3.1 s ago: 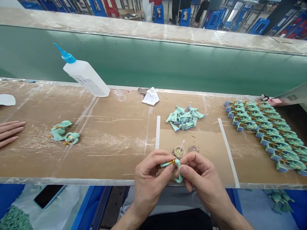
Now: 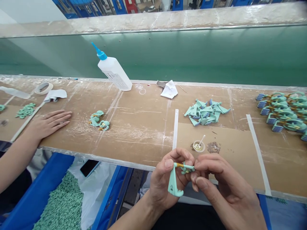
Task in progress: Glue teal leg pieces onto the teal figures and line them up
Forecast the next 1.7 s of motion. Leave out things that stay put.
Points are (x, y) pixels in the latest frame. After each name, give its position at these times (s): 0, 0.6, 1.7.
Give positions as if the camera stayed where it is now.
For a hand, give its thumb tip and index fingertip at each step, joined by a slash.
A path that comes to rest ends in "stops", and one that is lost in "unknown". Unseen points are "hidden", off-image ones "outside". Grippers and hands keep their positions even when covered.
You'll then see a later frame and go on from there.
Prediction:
teal leg piece: (173, 182) (178, 183) (190, 193)
left hand: (173, 161)/(189, 161) (176, 165)/(188, 159) (196, 189)/(192, 160)
right hand: (197, 179)/(194, 178) (197, 174)/(192, 171) (196, 173)/(194, 178)

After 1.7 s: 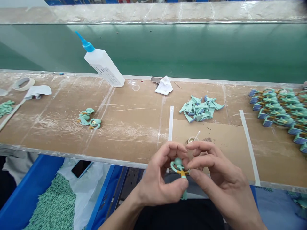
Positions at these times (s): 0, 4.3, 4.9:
teal figure with orange neck: (179, 167) (292, 135) (292, 135)
teal leg piece: (184, 190) (278, 135) (278, 135)
teal figure with orange neck: (86, 116) (153, 107) (174, 145)
left hand: (190, 186)/(187, 157) (151, 115)/(146, 102) (183, 148)/(177, 139)
right hand: (191, 169)/(189, 175) (240, 142)/(235, 135) (196, 139)/(195, 142)

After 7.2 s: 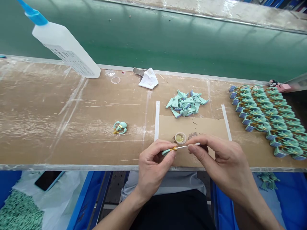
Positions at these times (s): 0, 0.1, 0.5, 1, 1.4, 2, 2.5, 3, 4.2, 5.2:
white cotton swab: (187, 146) (190, 144) (188, 144) (188, 145) (189, 147) (190, 146) (191, 147) (195, 145) (190, 149) (185, 133)
right hand: (192, 145)/(189, 151) (194, 143)/(192, 146) (191, 143)/(189, 147) (191, 144)/(188, 149) (192, 147)/(189, 153) (193, 145)/(191, 149) (193, 145)/(191, 150) (199, 144)/(196, 146) (192, 148)/(191, 151) (190, 113)/(185, 108)

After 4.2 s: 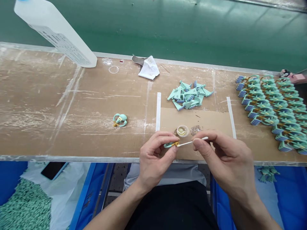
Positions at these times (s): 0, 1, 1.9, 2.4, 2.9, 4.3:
teal figure with orange neck: (171, 145) (170, 143) (171, 143) (175, 144) (178, 149) (176, 151)
white cotton swab: (192, 142) (187, 126) stops
teal leg piece: hidden (192, 102) (205, 116) (191, 153) (191, 160) (165, 163)
left hand: (177, 146)/(180, 142) (176, 143)/(180, 143) (176, 144)/(180, 144) (181, 145)/(185, 141) (181, 149)/(188, 144) (170, 145)/(177, 146)
right hand: (194, 141)/(193, 144) (193, 105)/(187, 99) (202, 118)/(204, 108) (193, 145)/(192, 145) (191, 145)/(191, 153) (188, 156)/(185, 154)

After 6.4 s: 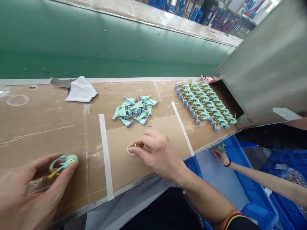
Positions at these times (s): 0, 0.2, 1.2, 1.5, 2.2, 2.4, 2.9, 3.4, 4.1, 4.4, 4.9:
teal figure with orange neck: hidden hidden (72, 196) (86, 190) (95, 186) (95, 187) (96, 186) stops
white cotton swab: (136, 146) (133, 150) (133, 156) (129, 157) (131, 164) (129, 166) (129, 165) (130, 164) (130, 166) (132, 168) (135, 164)
right hand: (128, 146)/(131, 152) (129, 150)/(131, 156) (139, 153)/(136, 159) (138, 154)/(134, 160) (136, 158)/(134, 166) (133, 161)/(133, 170) (135, 161)/(132, 171) (135, 162)/(132, 169) (133, 163)/(130, 171) (135, 164)/(131, 174) (138, 160)/(134, 169)

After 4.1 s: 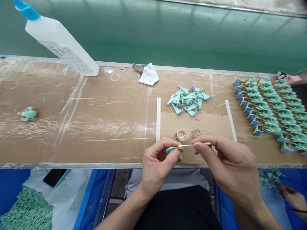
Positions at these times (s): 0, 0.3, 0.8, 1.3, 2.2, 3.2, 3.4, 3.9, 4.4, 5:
white cotton swab: (195, 145) (196, 147) (197, 145) (199, 146) (208, 139) (183, 129) stops
teal leg piece: hidden hidden hidden hidden (193, 113) (196, 112) (206, 115) (196, 151) (191, 161) (190, 173)
left hand: (182, 149)/(182, 150) (181, 149)/(183, 149) (181, 150)/(183, 149) (182, 150)/(184, 149) (182, 150)/(183, 150) (179, 151)/(181, 151) (179, 151)/(181, 151) (183, 151)/(185, 149) (183, 154)/(186, 150) (182, 163)/(191, 159)
right hand: (196, 144)/(192, 149) (197, 146)/(194, 152) (198, 143)/(196, 150) (199, 144)/(198, 150) (207, 136)/(206, 141) (201, 116)/(198, 116) (211, 122)/(209, 125) (199, 148)/(196, 148) (188, 151)/(189, 160) (189, 157)/(194, 169)

